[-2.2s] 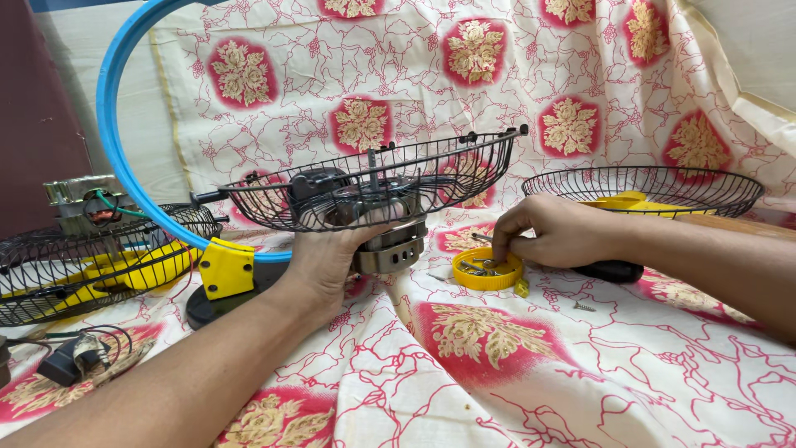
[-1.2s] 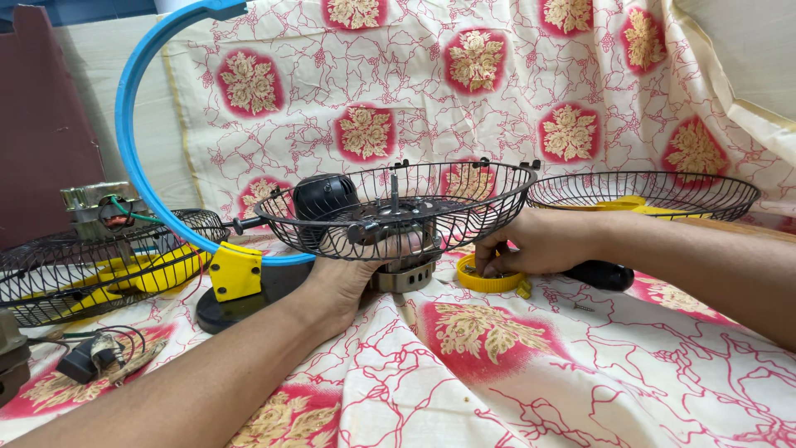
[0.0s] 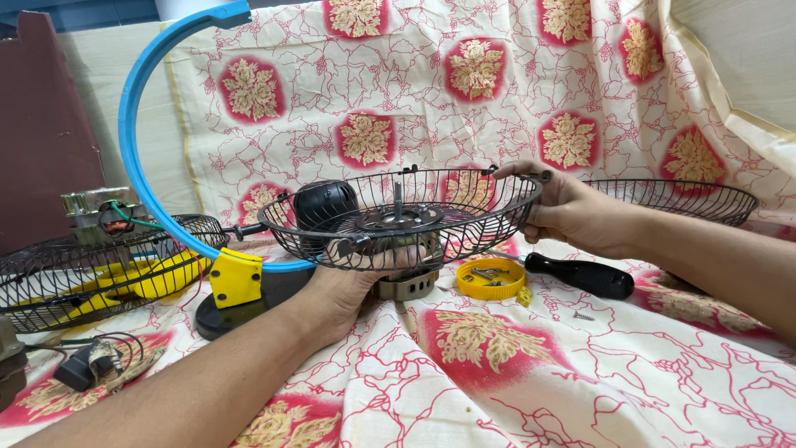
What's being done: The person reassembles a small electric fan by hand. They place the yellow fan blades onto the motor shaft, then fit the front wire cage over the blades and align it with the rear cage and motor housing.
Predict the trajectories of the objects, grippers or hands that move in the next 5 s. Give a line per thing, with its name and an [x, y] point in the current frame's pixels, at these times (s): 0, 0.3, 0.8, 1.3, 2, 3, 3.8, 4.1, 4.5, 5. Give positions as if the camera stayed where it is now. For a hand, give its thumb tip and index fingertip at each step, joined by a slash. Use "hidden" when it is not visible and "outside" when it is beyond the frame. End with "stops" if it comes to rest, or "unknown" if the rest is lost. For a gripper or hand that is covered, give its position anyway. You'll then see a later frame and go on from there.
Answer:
black rear wire cage: [400, 218] [402, 220] [418, 231] stops
black-handled screwdriver: [566, 271] [566, 271] [566, 271] [566, 271] [566, 271] [566, 271] [607, 176] [648, 71] [469, 73] [460, 80]
small metal screw: hidden hidden [539, 128] [397, 215] [395, 228] [398, 218] stops
left hand: [419, 255]/[417, 232] [417, 259]/[417, 225] [435, 272]/[418, 222] [435, 264]/[418, 221] [438, 272]/[415, 225] [431, 259]/[429, 224] [430, 263]/[418, 220] [432, 260]/[424, 222] [435, 261]/[424, 219] [439, 265]/[425, 222]
right hand: [521, 218]/[500, 176] [521, 232]/[494, 187] [541, 120]/[532, 118] [403, 220]/[394, 207] [397, 234]/[399, 218] [521, 133]/[516, 136] [629, 149]/[628, 156] outside [501, 7]/outside [495, 15]/outside

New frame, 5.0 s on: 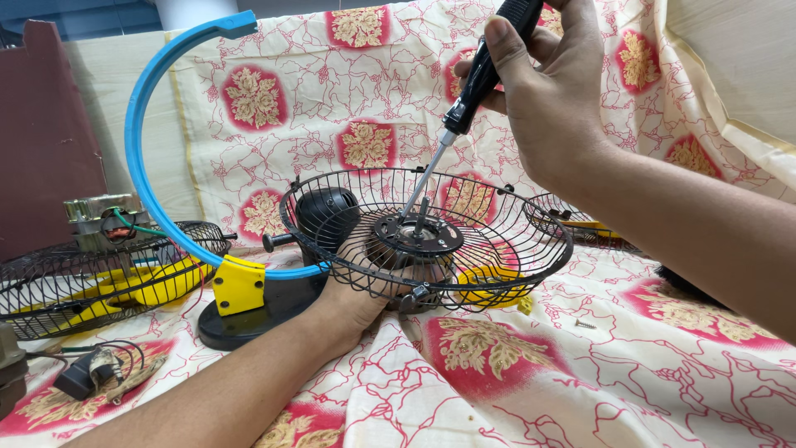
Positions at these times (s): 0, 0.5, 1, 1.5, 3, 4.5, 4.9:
black-handled screwdriver: [469, 102] [468, 105] [453, 107] [448, 108] [443, 97] [439, 103] [434, 103]
right hand: [496, 27]/outside [484, 40]/outside [461, 14]/[480, 1] [478, 11]/[492, 4] [487, 5]/outside [447, 37]/outside [442, 25]/outside

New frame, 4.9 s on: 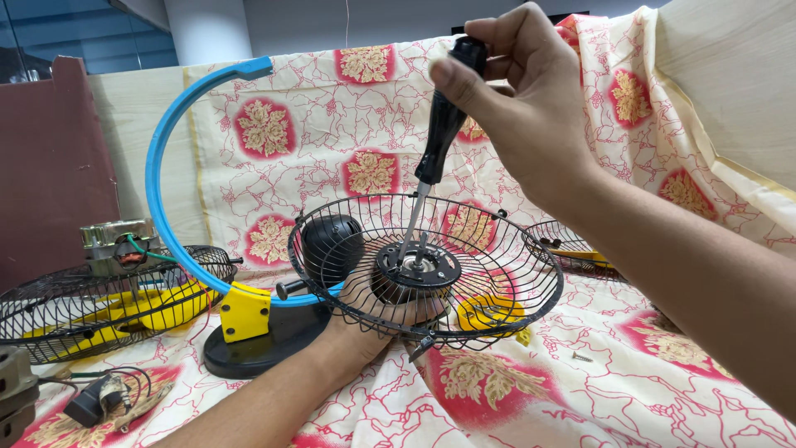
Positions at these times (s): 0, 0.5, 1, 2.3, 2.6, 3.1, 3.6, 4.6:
right hand: [443, 75]/[469, 43] [440, 81]/[468, 43] [445, 80]/[475, 51] [462, 91]/[494, 56] [460, 94]/[499, 62] [470, 87]/[497, 60] [459, 88]/[494, 56] [456, 92]/[480, 56]

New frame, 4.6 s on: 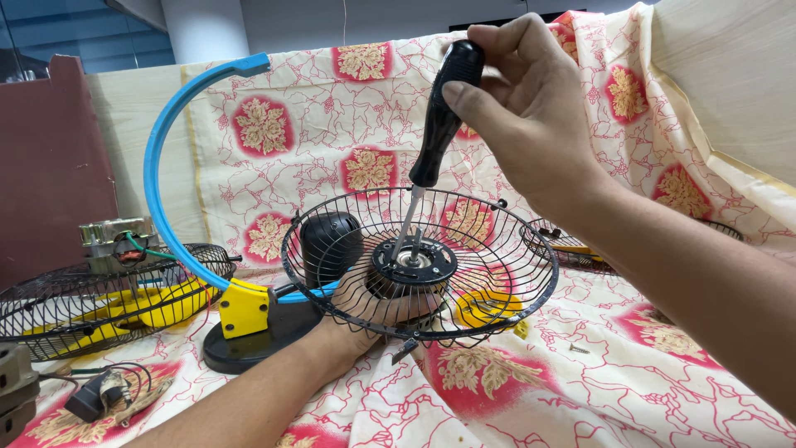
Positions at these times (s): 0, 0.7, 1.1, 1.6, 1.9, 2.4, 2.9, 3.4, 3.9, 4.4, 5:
black-handled screwdriver: [432, 154] [431, 154] [432, 157] [425, 153] [419, 152] [427, 155] [422, 152] [427, 154] [434, 154] [444, 156] [531, 135]
right hand: [450, 90]/[474, 54] [452, 80]/[478, 57] [434, 84]/[470, 52] [442, 70]/[462, 44] [425, 87]/[451, 42] [424, 83]/[462, 49] [426, 101]/[464, 48] [428, 88]/[461, 46] [435, 97]/[475, 48] [433, 128]/[488, 47] [555, 107]/[619, 97]

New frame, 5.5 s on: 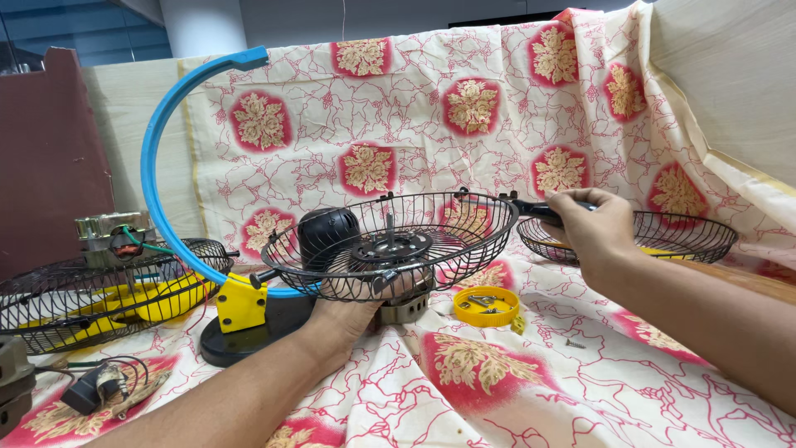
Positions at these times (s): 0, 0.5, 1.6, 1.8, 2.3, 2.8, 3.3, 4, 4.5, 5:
black rear wire cage: [391, 246] [383, 234] [400, 238] [405, 241] stops
metal fan motor: [398, 286] [396, 279] [411, 288] [413, 289] stops
black-handled screwdriver: [541, 210] [521, 251] [520, 280] stops
yellow fan blades: [647, 251] [647, 251] [647, 251] [647, 251] [647, 251] [647, 251] [612, 245] [606, 197] [455, 164] [412, 198]
left hand: [417, 277]/[411, 255] [404, 265]/[395, 254] [411, 279]/[419, 267] [416, 282]/[422, 267] [412, 284]/[421, 269] [413, 282]/[419, 264] [417, 282]/[424, 266] [417, 284]/[423, 265] [415, 289]/[422, 268] [413, 286]/[423, 271]
right hand: [552, 195]/[557, 200] [510, 253]/[515, 246] [504, 241]/[521, 159] [509, 255]/[511, 210] [516, 262]/[513, 221] [564, 205]/[553, 183] [626, 238]/[667, 225] [631, 210]/[645, 212] [520, 178]/[501, 157] [476, 195]/[449, 180]

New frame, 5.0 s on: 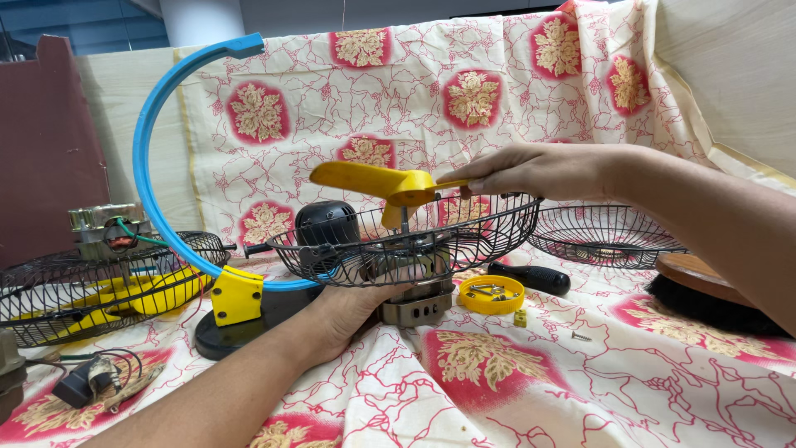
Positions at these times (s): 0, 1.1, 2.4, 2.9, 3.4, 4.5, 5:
black rear wire cage: [405, 240] [408, 245] [431, 257] [426, 253] [422, 260] stops
yellow fan blades: [412, 188] [401, 216] [428, 227] stops
left hand: [412, 283]/[421, 268] [421, 279]/[428, 256] [426, 298]/[429, 266] [422, 298]/[425, 269] [425, 293]/[426, 254] [423, 297]/[430, 266] [427, 297]/[418, 250]
right hand: [475, 191]/[449, 175] [415, 231]/[389, 201] [438, 214]/[435, 209] [434, 233]/[415, 205] [449, 240]/[390, 210] [379, 112]/[426, 24] [422, 255]/[397, 206]

